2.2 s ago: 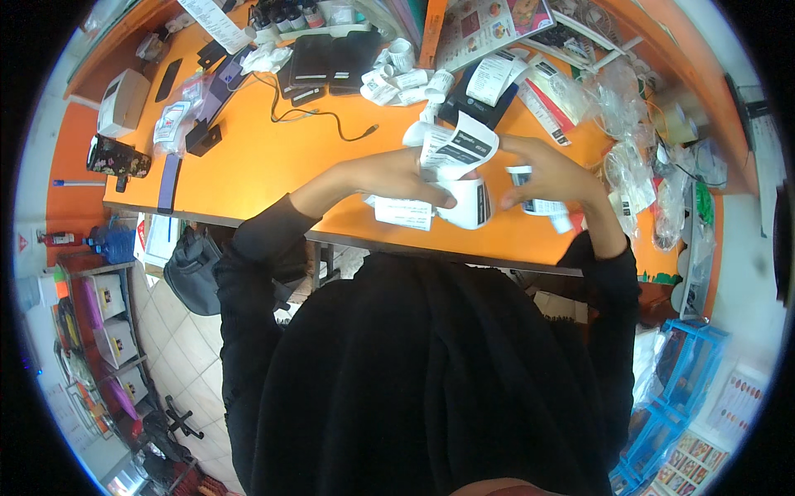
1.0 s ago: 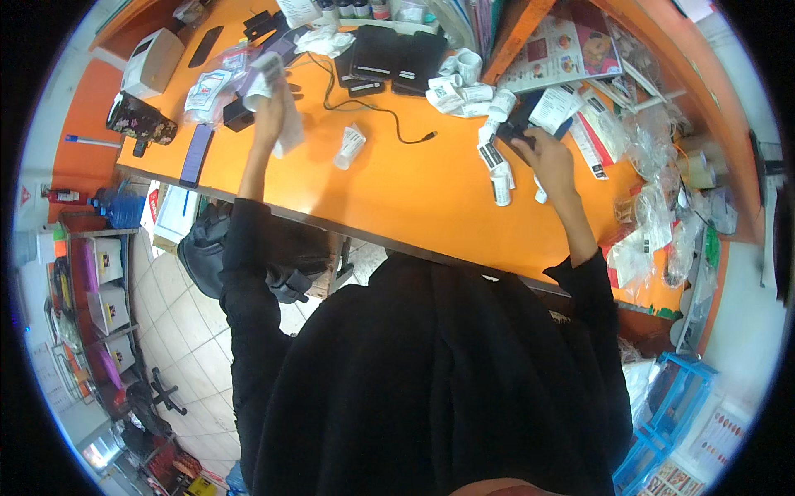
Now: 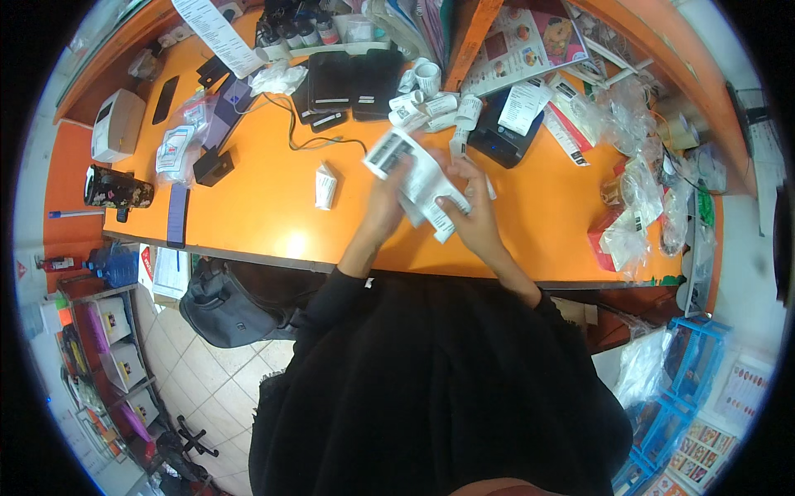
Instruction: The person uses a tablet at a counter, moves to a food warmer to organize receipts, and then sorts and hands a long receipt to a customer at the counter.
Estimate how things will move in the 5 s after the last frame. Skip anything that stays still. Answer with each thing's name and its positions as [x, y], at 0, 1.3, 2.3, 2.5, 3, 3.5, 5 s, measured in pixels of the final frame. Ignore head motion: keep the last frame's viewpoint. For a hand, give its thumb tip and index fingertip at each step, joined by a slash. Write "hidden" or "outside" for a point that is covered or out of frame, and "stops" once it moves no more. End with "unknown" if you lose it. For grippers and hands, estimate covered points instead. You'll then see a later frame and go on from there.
stack of white receipts: [412, 180] [393, 182] [379, 163] [369, 171] [410, 220] [390, 218] [427, 272]
white receipt with black header: hidden [434, 103] [436, 157] [437, 162] [417, 188] hidden hidden
left hand: [412, 157]/[423, 138] [395, 162]/[404, 151] [414, 178]/[416, 165] [408, 188]/[405, 167] [414, 200]/[421, 189] [382, 192]/[385, 171] [432, 245]/[440, 221]
right hand: [437, 204]/[456, 161] [432, 113]/[438, 91] [439, 168]/[438, 150] [446, 170]/[450, 158] [411, 179]/[422, 154] [395, 223]/[394, 209] [443, 283]/[436, 256]

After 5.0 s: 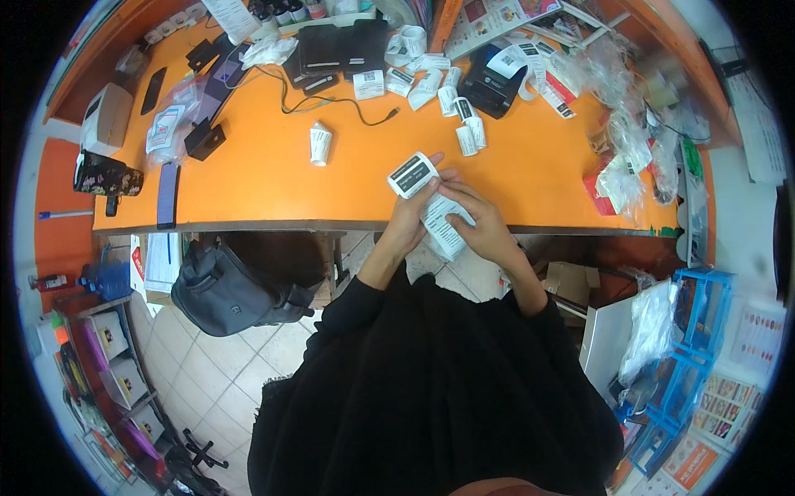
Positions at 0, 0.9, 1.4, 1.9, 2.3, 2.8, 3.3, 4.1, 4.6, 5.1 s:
stack of white receipts: [432, 208] [388, 152] [396, 125] [429, 161] [371, 175] [405, 144] [438, 195] [376, 189] [437, 179] [390, 159]
white receipt with black header: [425, 89] [410, 83] [436, 97] [425, 110] hidden hidden hidden hidden hidden hidden
white receipt with black header: [399, 82] [399, 82] [399, 82] [399, 82] [400, 86] [400, 121] [433, 162] hidden hidden hidden
long curled receipt: [450, 92] [450, 92] [450, 92] [450, 92] [450, 92] [450, 92] [450, 92] [425, 91] [419, 117] [418, 185]
left hand: [435, 177]/[440, 158] [399, 130]/[396, 121] [430, 120]/[427, 120] [378, 142]/[419, 126] [358, 152]/[359, 143] [407, 122]/[410, 118] [416, 158]/[436, 151] [369, 158]/[378, 149] [400, 141]/[424, 131] [367, 122]/[380, 108]
right hand: [449, 219]/[439, 190] [428, 68]/[423, 62] [486, 89]/[485, 80] [438, 136]/[420, 90] [398, 99]/[401, 86] [426, 117]/[427, 109] [432, 147]/[425, 135] [432, 90]/[422, 83] [433, 118]/[423, 95] [486, 200]/[482, 179]

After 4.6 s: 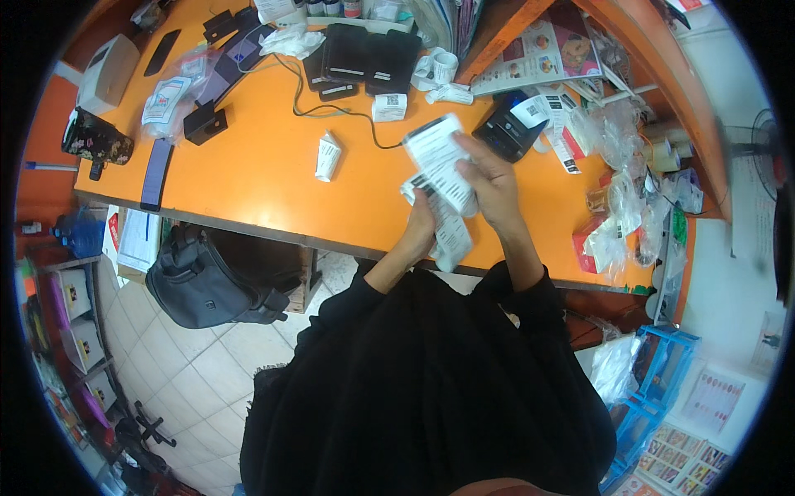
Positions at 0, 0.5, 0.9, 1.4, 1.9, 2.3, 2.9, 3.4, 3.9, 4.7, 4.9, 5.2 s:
stack of white receipts: [443, 223] [407, 203] [316, 195] [368, 205] [408, 165] [419, 161] [411, 216] [400, 220] [387, 197] [419, 194] [414, 204] [409, 208]
curled receipt with QR code: [389, 107] [389, 107] [389, 107] [393, 109] [414, 117] stops
long curled receipt: [442, 161] [432, 238] [362, 220] hidden hidden hidden hidden hidden hidden hidden hidden hidden
long curled receipt: [436, 69] [436, 69] [436, 69] [436, 69] [437, 72] [450, 136] [480, 217] [418, 220] hidden hidden hidden hidden
rolled white receipt: [450, 94] [450, 94] [450, 94] [450, 94] [450, 94] [450, 94] [450, 94] [450, 94] [450, 94] [450, 94] [450, 94] [463, 128]
looped white receipt: hidden hidden hidden hidden hidden [431, 74] [431, 74] [431, 74] [429, 73] [462, 85] [439, 77] [439, 77]
left hand: [417, 180]/[439, 170] [395, 162]/[408, 145] [284, 165]/[291, 140] [360, 172]/[371, 163] [415, 132]/[420, 123] [456, 157]/[446, 139] [418, 165]/[421, 165] [388, 180]/[398, 166] [388, 178]/[387, 153] [427, 165]/[431, 148] [416, 173]/[421, 157] [411, 181]/[412, 162]
right hand: [458, 167]/[452, 140] [482, 246]/[482, 224] [424, 248]/[423, 236] [408, 119]/[408, 111] [447, 75]/[439, 54] [463, 153]/[469, 121] [484, 210]/[470, 194] [450, 242]/[425, 218] [439, 71]/[438, 75] [503, 89]/[500, 78] [481, 103]/[482, 88] [472, 122]/[472, 100]

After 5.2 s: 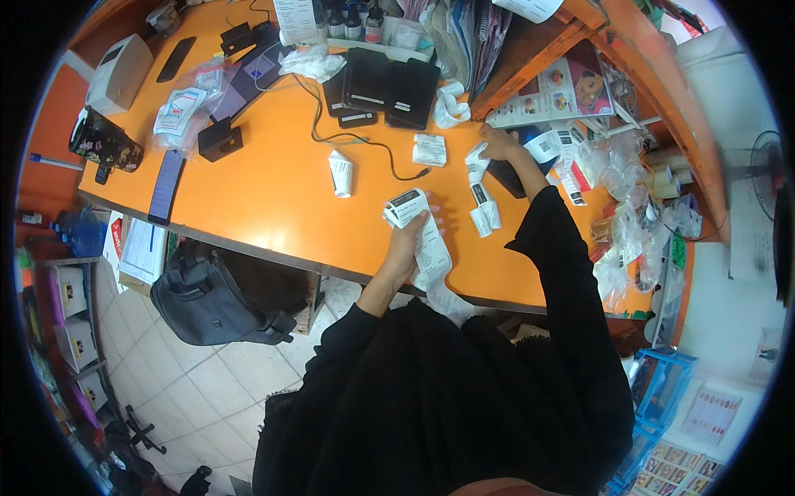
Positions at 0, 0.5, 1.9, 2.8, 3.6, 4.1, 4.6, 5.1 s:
stack of white receipts: [425, 241] [462, 236] [413, 259] [423, 172] [404, 199] [377, 181] [416, 176] [376, 152]
long receipt strip: [484, 211] [484, 211] [486, 212] [516, 233] [500, 256] [493, 256] [496, 234] [523, 273]
rolled white receipt: [477, 161] [498, 191] hidden hidden hidden hidden hidden hidden
left hand: [428, 214]/[428, 195] [474, 210]/[474, 200] [402, 217]/[409, 196] [461, 159]/[453, 127] [439, 174]/[421, 119] [408, 151]/[376, 89] [450, 152]/[430, 94] [453, 162]/[447, 142]
right hand: [483, 153]/[484, 131] [508, 199]/[500, 161] [476, 186]/[473, 173] [530, 279]/[527, 262] [526, 292]/[520, 284] [531, 289]/[527, 283] [503, 267]/[496, 242] [517, 253]/[510, 247]

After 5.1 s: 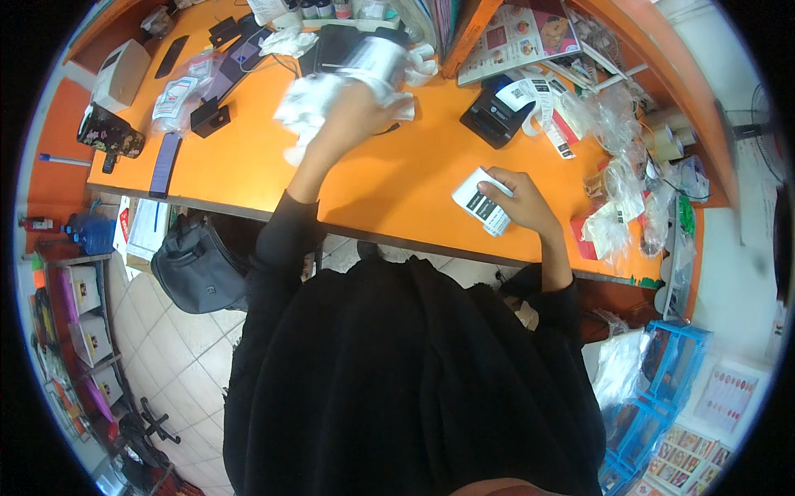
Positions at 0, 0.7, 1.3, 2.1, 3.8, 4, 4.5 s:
stack of white receipts: [329, 99] [458, 165] [451, 177] [389, 163] [398, 163] [399, 173] [392, 212]
long receipt strip: [482, 201] [476, 200] [481, 201] [488, 193] [464, 203] [481, 209] [395, 193]
left hand: [402, 100]/[396, 84] [494, 172]/[497, 156] [481, 203]/[491, 173] [426, 154]/[426, 116] [434, 149]/[439, 116] [410, 125]/[429, 126] [390, 168]/[405, 158]
right hand: [482, 188]/[478, 186] [497, 190]/[508, 190] [510, 200]/[505, 195] [527, 242]/[521, 243] [487, 242]/[479, 217] [494, 234]/[486, 190] [405, 207]/[392, 167]

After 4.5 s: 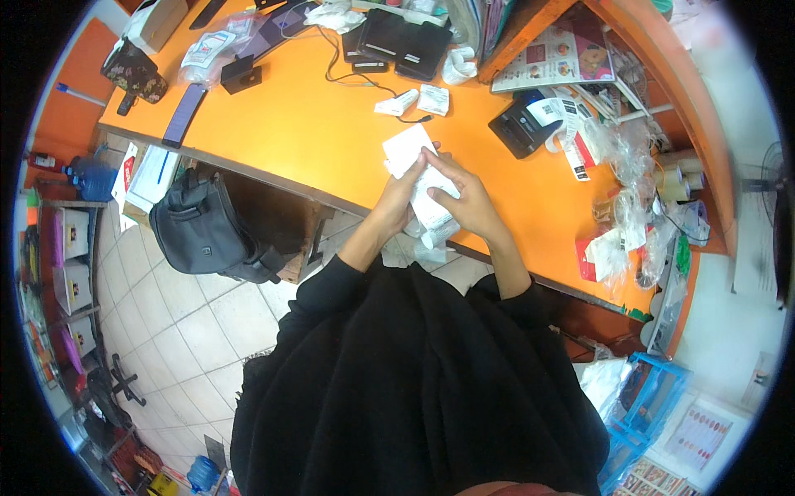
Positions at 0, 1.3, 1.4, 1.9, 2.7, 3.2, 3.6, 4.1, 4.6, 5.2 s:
stack of white receipts: [416, 198] [437, 183] [445, 192] [429, 182] [419, 180] [427, 177] [437, 182] [467, 181] [481, 195] [479, 175]
short curled receipt: [397, 103] [476, 172] [477, 183] [476, 198] [465, 204] [469, 199] [495, 220] hidden hidden hidden
left hand: [423, 155]/[437, 149] [455, 155]/[456, 147] [464, 163]/[460, 150] [452, 165]/[442, 138] [436, 161]/[439, 139] [439, 154]/[443, 137] [443, 147]/[455, 145] [483, 153]/[490, 150] [479, 171]/[487, 161] [471, 164]/[471, 122]
right hand: [430, 196]/[425, 154] [483, 157]/[483, 143] [484, 170]/[488, 154] [492, 230]/[495, 208] [474, 226]/[474, 201] [484, 220]/[480, 194] [505, 226]/[503, 201] [472, 197]/[482, 179] [490, 211]/[494, 208] [511, 144]/[530, 142]

